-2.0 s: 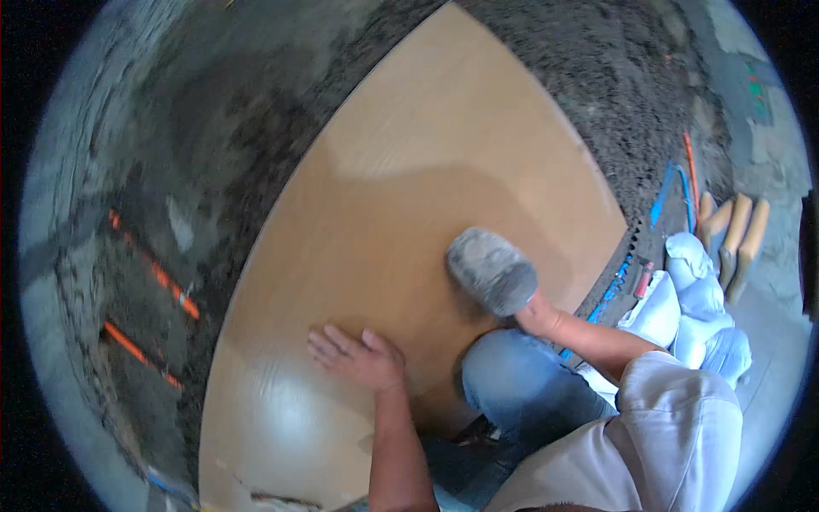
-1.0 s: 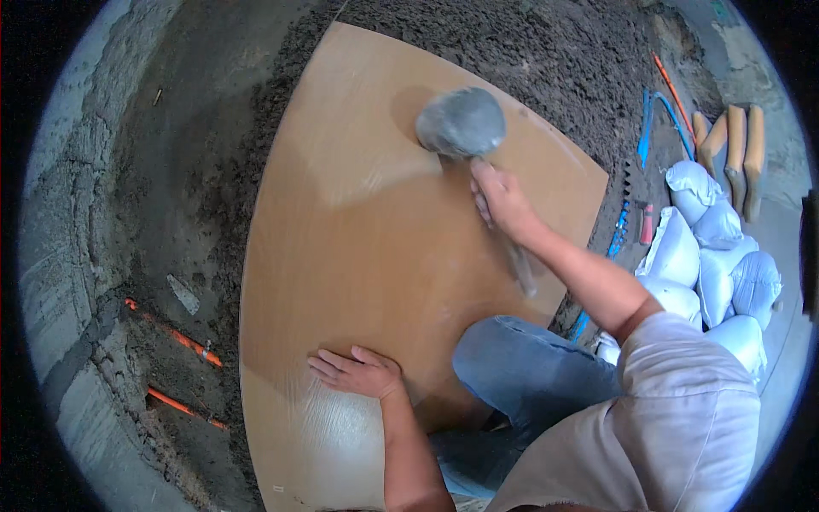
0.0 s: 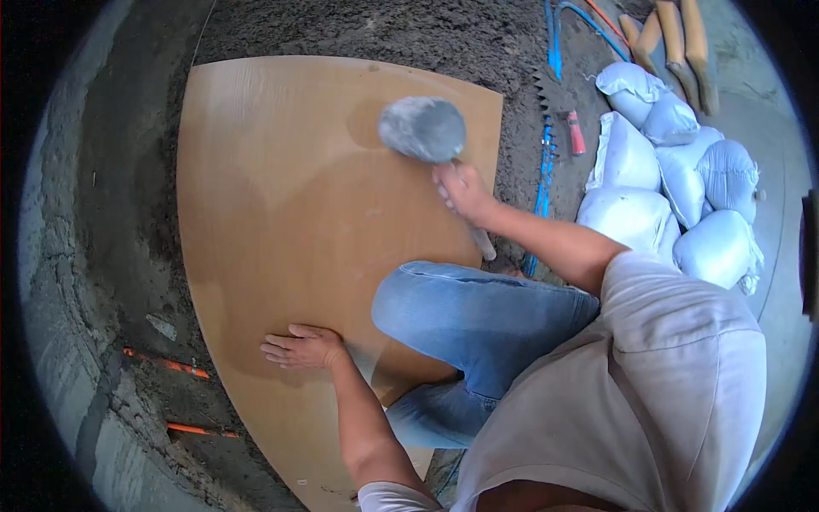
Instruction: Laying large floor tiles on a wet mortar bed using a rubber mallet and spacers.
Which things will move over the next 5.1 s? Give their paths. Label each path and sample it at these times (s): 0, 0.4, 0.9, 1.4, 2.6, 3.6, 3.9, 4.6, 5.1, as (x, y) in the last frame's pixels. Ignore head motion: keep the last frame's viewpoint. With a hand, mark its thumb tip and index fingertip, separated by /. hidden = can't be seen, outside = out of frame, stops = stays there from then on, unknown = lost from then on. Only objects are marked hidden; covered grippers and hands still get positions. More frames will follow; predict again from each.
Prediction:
rubber mallet with wooden handle: (425, 132) (390, 140) (348, 129) (245, 146) (289, 171) (317, 154) (324, 151) (306, 174) (292, 126)
right hand: (432, 163)/(437, 188) (408, 164)/(424, 187) (377, 152)/(391, 176) (271, 157)/(293, 177) (316, 184)/(342, 208) (332, 185)/(354, 203) (339, 180)/(355, 202) (325, 199)/(345, 209) (318, 152)/(334, 182)

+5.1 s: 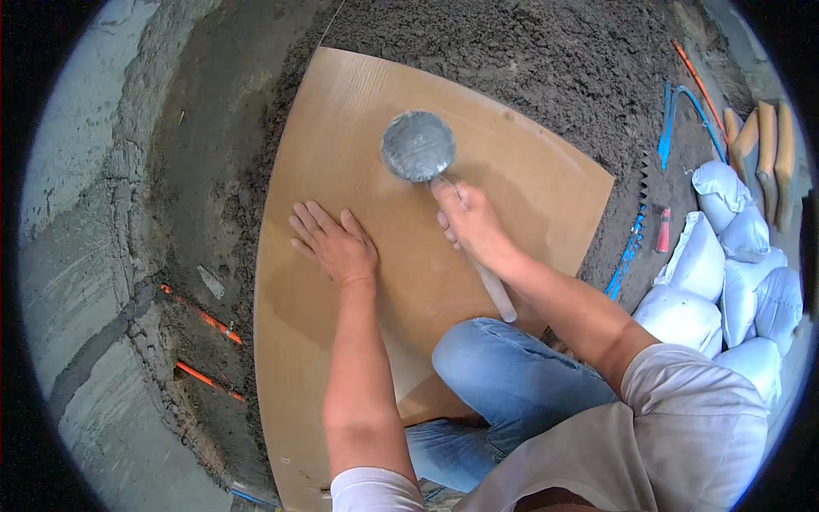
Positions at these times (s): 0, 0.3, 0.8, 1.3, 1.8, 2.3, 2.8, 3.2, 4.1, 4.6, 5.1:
rubber mallet with wooden handle: (418, 148) (420, 137) (435, 193) (420, 207) (414, 206) (333, 308) (308, 415) (308, 406) (299, 340) (352, 366) (408, 421)
left hand: (346, 212)/(308, 203) (343, 213)/(306, 203) (345, 210)/(309, 199) (349, 214)/(310, 208) (287, 416)/(288, 430) (290, 443)/(297, 455) (291, 442)/(300, 453) (289, 443)/(294, 454) (411, 462)/(416, 471) (383, 453)/(375, 467) (369, 456)/(366, 467)
right hand: (439, 185)/(444, 219) (430, 169)/(431, 194) (455, 223)/(461, 241) (464, 221)/(471, 238) (474, 173)/(471, 173) (388, 259)/(410, 258) (353, 373)/(358, 363) (350, 370)/(349, 358) (316, 317)/(323, 297) (369, 339)/(381, 321) (432, 384)/(444, 372)

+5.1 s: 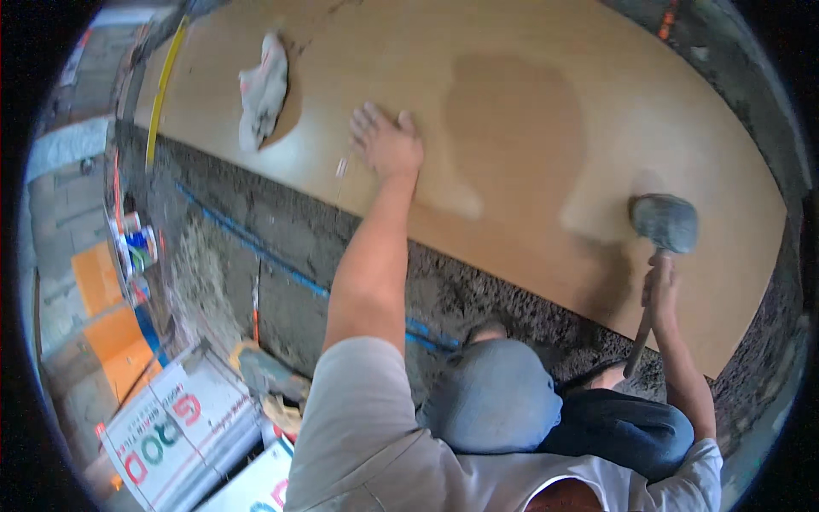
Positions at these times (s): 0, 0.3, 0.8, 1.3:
rubber mallet with wooden handle: (665, 225) (664, 205) (660, 189) (668, 197)
left hand: (404, 115)/(365, 107) (404, 115)/(366, 105) (403, 121)/(368, 104) (444, 480)/(438, 446)
right hand: (667, 253)/(652, 263) (658, 231)/(643, 244) (646, 220)/(635, 225) (661, 437)/(667, 419)

